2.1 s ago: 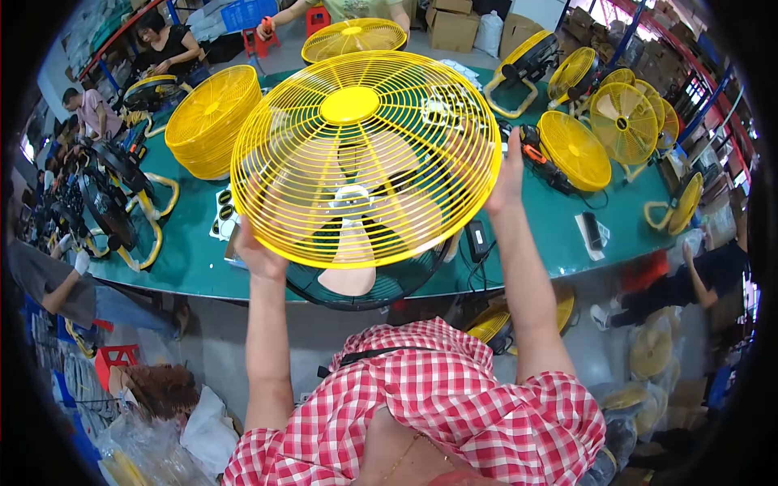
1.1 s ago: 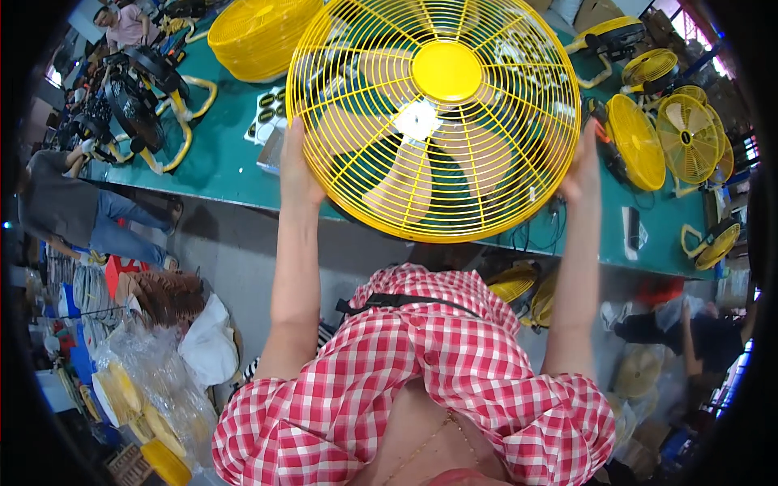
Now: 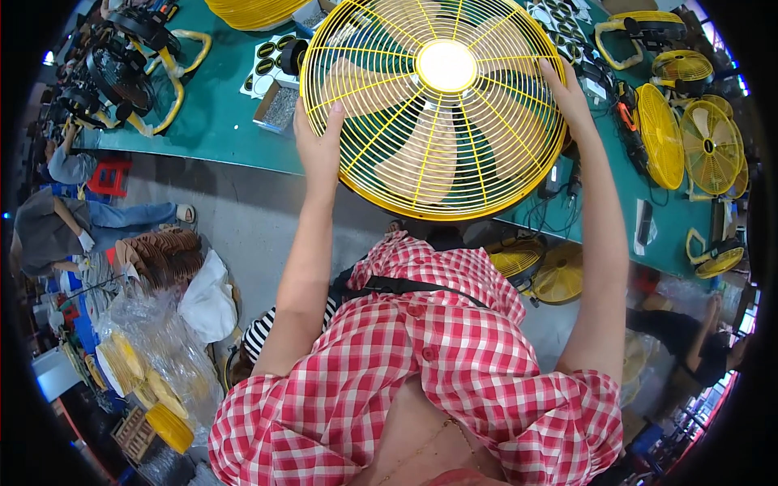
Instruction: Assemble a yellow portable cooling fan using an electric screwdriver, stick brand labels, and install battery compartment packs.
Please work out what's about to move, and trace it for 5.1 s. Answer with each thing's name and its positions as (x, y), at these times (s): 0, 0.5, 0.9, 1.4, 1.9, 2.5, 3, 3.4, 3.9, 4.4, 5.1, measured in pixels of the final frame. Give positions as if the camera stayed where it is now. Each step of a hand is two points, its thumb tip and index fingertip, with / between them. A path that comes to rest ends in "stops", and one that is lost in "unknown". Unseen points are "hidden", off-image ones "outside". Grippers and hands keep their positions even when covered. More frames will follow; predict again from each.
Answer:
orange and black electric screwdriver: hidden hidden hidden (590, 158) (576, 156) (674, 213) (688, 284) (678, 303) (603, 339) (556, 344) (510, 367)
handful of small metal screws: hidden hidden hidden hidden hidden hidden hidden (262, 92) (340, 223) (405, 270) (423, 245)
left hand: (338, 107)/(311, 94) (345, 104)/(316, 92) (353, 106)/(331, 93) (313, 108)/(311, 97) (241, 143)/(246, 141) (265, 124)/(262, 121) (272, 108)/(271, 106) (251, 91)/(257, 88) (320, 223)/(334, 215) (392, 266)/(408, 264) (411, 242)/(426, 246)
right hand: (544, 65)/(557, 60) (541, 60)/(549, 54) (548, 72)/(556, 68) (587, 66)/(586, 64) (569, 167)/(583, 163) (680, 209)/(679, 189) (689, 288)/(710, 251) (680, 319)/(716, 262) (611, 412)/(697, 297) (513, 424)/(609, 323) (427, 385)/(486, 364)

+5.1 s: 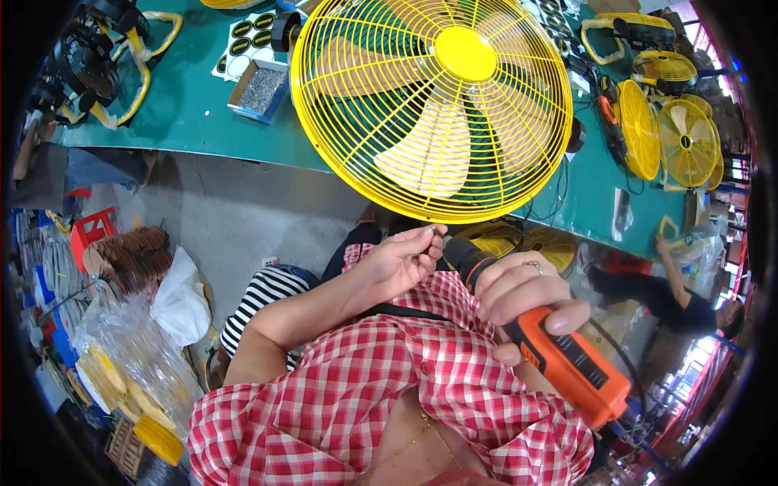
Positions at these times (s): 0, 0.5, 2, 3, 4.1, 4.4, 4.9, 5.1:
orange and black electric screwdriver: (541, 334) (521, 325) (631, 104) (611, 97) outside outside outside outside
handful of small metal screws: (439, 231) (431, 225) hidden hidden outside (467, 1) outside outside
left hand: (427, 228)/(441, 231) (424, 228)/(432, 230) (476, 191)/(473, 191) (316, 11)/(325, 20) outside outside/(463, 1) outside outside
right hand: (490, 357)/(557, 322) (461, 325)/(508, 296) (623, 98)/(612, 85) (604, 96)/(596, 87) unknown

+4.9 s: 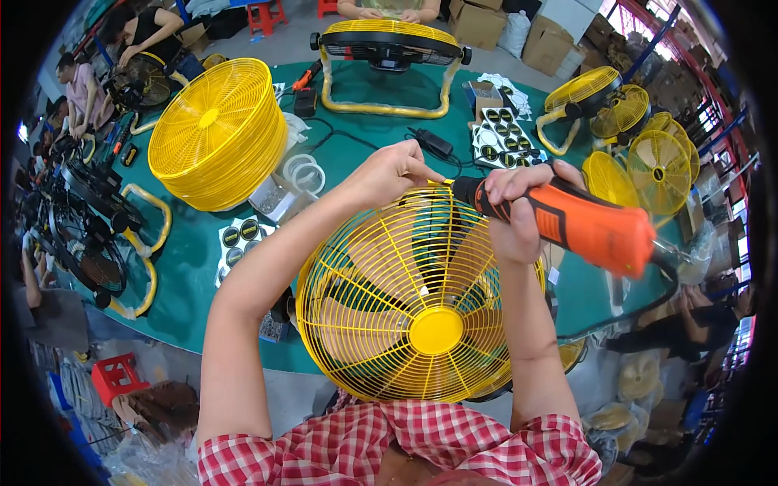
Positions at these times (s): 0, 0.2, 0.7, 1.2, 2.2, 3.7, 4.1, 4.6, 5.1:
orange and black electric screwdriver: (559, 219) (548, 209) (535, 224) (532, 172) (440, 252) (371, 207) (406, 184) (339, 323) (330, 355)
handful of small metal screws: (440, 181) (438, 179) hidden hidden (338, 257) hidden hidden (308, 319) (304, 342)
left hand: (422, 187)/(443, 178) (423, 184)/(440, 177) (436, 214)/(412, 190) (438, 201)/(416, 193) (324, 258)/(338, 251) (338, 223)/(338, 244) (288, 255)/(297, 240) (285, 316)/(302, 320) (289, 343)/(294, 339)
right hand: (522, 205)/(568, 162) (504, 191)/(550, 151) (475, 205)/(526, 160) (471, 168)/(499, 127) (444, 282)/(455, 143) (316, 226)/(303, 194) (374, 189)/(382, 125) (334, 341)/(313, 235) (337, 378)/(301, 277)

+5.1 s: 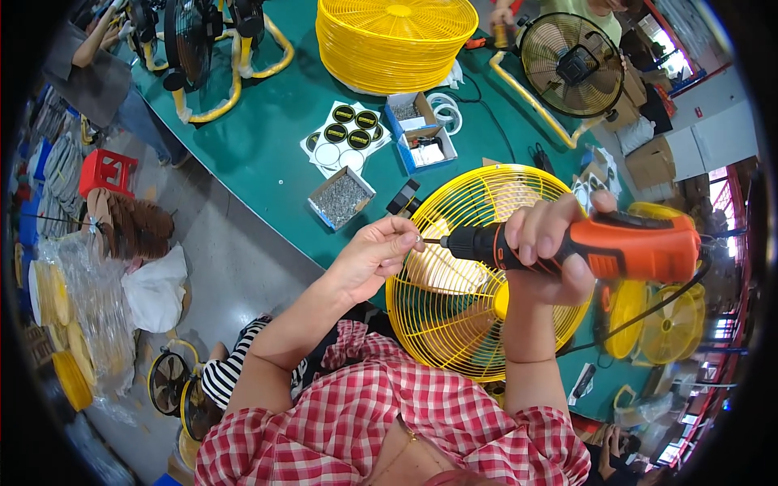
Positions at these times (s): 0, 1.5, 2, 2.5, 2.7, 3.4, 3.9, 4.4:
orange and black electric screwdriver: (581, 245) (478, 270) (494, 215) (491, 230) (487, 272) (469, 301) (419, 273) (394, 326)
handful of small metal screws: (423, 241) hidden hidden hidden (387, 283) (384, 309) (387, 282) hidden
left hand: (409, 233)/(413, 232) (385, 219)/(388, 207) (365, 259)/(358, 255) (367, 260)/(370, 250) (376, 286)/(381, 279) (378, 313)/(378, 309) (385, 295)/(385, 284) (398, 300)/(394, 295)
right hand: (577, 266)/(604, 183) (408, 248)/(419, 222) (447, 211)/(476, 171) (478, 238)/(485, 172) (481, 286)/(484, 208) (462, 310)/(448, 250) (380, 297)/(371, 265) (379, 339)/(358, 320)

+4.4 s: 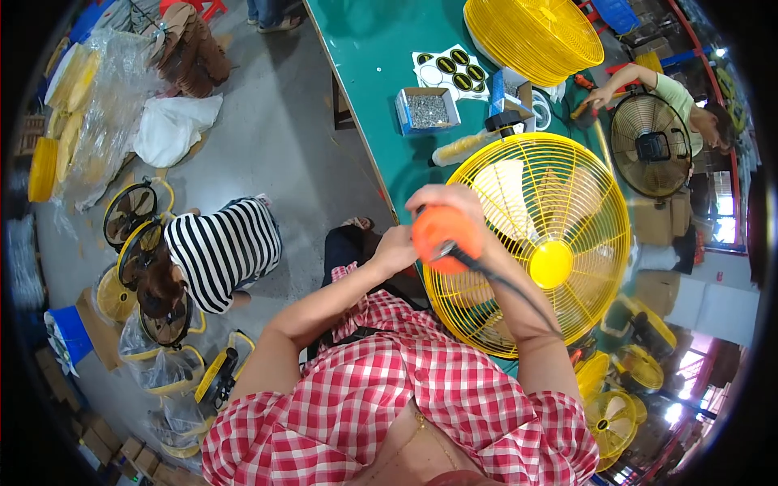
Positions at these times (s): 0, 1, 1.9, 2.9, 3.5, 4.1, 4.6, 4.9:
orange and black electric screwdriver: (445, 233) (603, 406) (589, 418) (550, 451) (529, 469) (501, 479) (492, 466) (474, 440)
handful of small metal screws: hidden hidden hidden (477, 355) (466, 381) (455, 373) (458, 356) (469, 336)
left hand: (429, 235)/(424, 232) (419, 123)/(418, 121) (428, 69)/(433, 73) (474, 346)/(479, 350) (466, 367)/(464, 375) (457, 362)/(459, 371) (461, 347)/(460, 356) (467, 329)/(469, 337)
right hand: (417, 242)/(412, 204) (612, 422)/(639, 402) (593, 430)/(619, 409) (546, 460)/(584, 436) (521, 472)/(559, 455) (471, 471)/(519, 473) (461, 445)/(509, 457) (453, 410)/(491, 430)

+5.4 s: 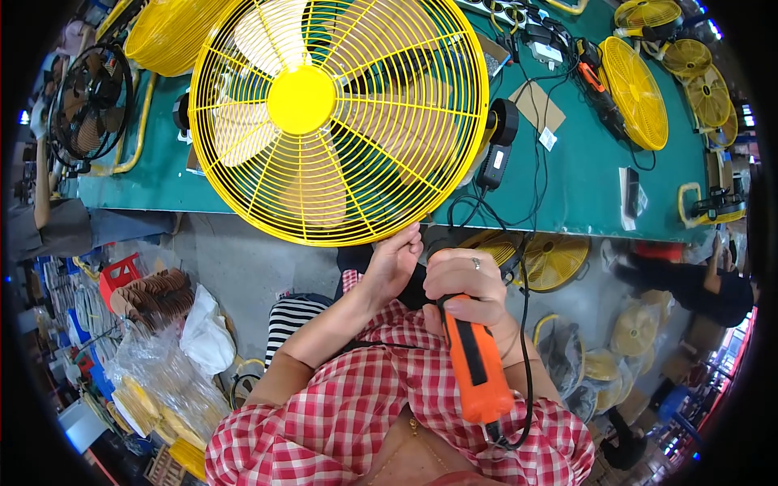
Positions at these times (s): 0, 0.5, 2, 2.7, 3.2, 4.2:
orange and black electric screwdriver: (469, 340) (552, 302) (635, 274) (637, 214) (605, 189) (684, 160)
handful of small metal screws: hidden hidden (451, 219) (493, 117) (489, 108) (478, 84)
left hand: (414, 229)/(411, 225) (415, 238)/(424, 224) (442, 212)/(449, 214) (484, 118)/(496, 119) (512, 87)/(514, 94) (465, 74)/(476, 76)
right hand: (423, 302)/(449, 307) (501, 294)/(548, 261) (636, 297)/(667, 230) (618, 193)/(659, 170) (545, 141)/(615, 125) (671, 157)/(702, 117)

